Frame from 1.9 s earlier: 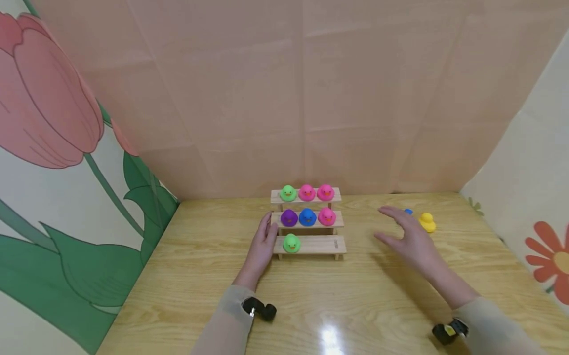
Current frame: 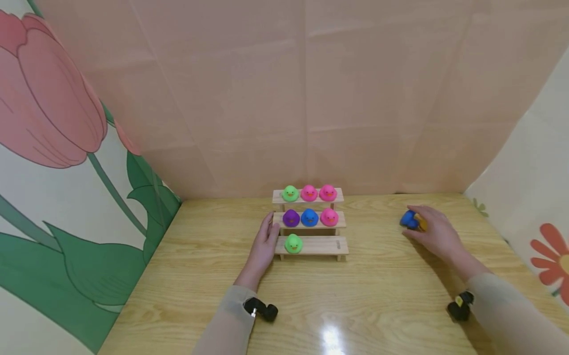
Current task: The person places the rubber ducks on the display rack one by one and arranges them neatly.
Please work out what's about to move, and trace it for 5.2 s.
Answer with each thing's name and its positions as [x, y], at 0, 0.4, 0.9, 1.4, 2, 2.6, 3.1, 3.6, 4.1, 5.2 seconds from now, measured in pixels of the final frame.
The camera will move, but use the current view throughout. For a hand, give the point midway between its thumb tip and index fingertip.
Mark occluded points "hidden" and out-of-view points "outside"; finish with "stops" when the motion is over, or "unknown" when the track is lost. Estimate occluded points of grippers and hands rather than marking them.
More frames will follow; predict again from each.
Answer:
blue rubber duck: [409, 220] [409, 219] [409, 219] [408, 219] [395, 220] [374, 226] [355, 231] [335, 238] [320, 241] [312, 244]
right hand: [417, 219] [416, 218] [417, 217] [417, 217] [406, 220] [382, 225] [363, 232] [344, 241] [327, 244] [319, 246]

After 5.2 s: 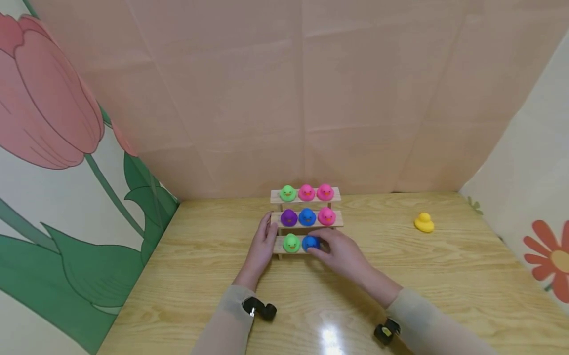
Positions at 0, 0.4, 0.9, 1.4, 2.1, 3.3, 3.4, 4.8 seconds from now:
yellow rubber duck: [424, 223] [424, 223] [424, 223] [424, 223] [424, 223] [425, 222] [424, 222] [403, 219]
right hand: [317, 245] [323, 244] [348, 237] [385, 227] [426, 216] [429, 216] [429, 216] [410, 218]

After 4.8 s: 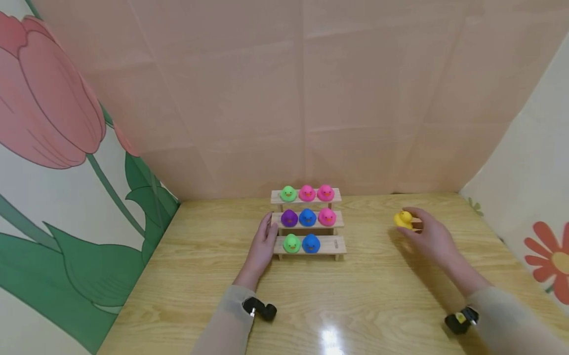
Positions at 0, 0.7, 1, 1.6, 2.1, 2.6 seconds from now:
yellow rubber duck: [404, 220] [388, 221] [383, 223] [363, 231] [348, 239] [337, 244]
right hand: [411, 219] [395, 222] [388, 223] [368, 233] [357, 241] [347, 247]

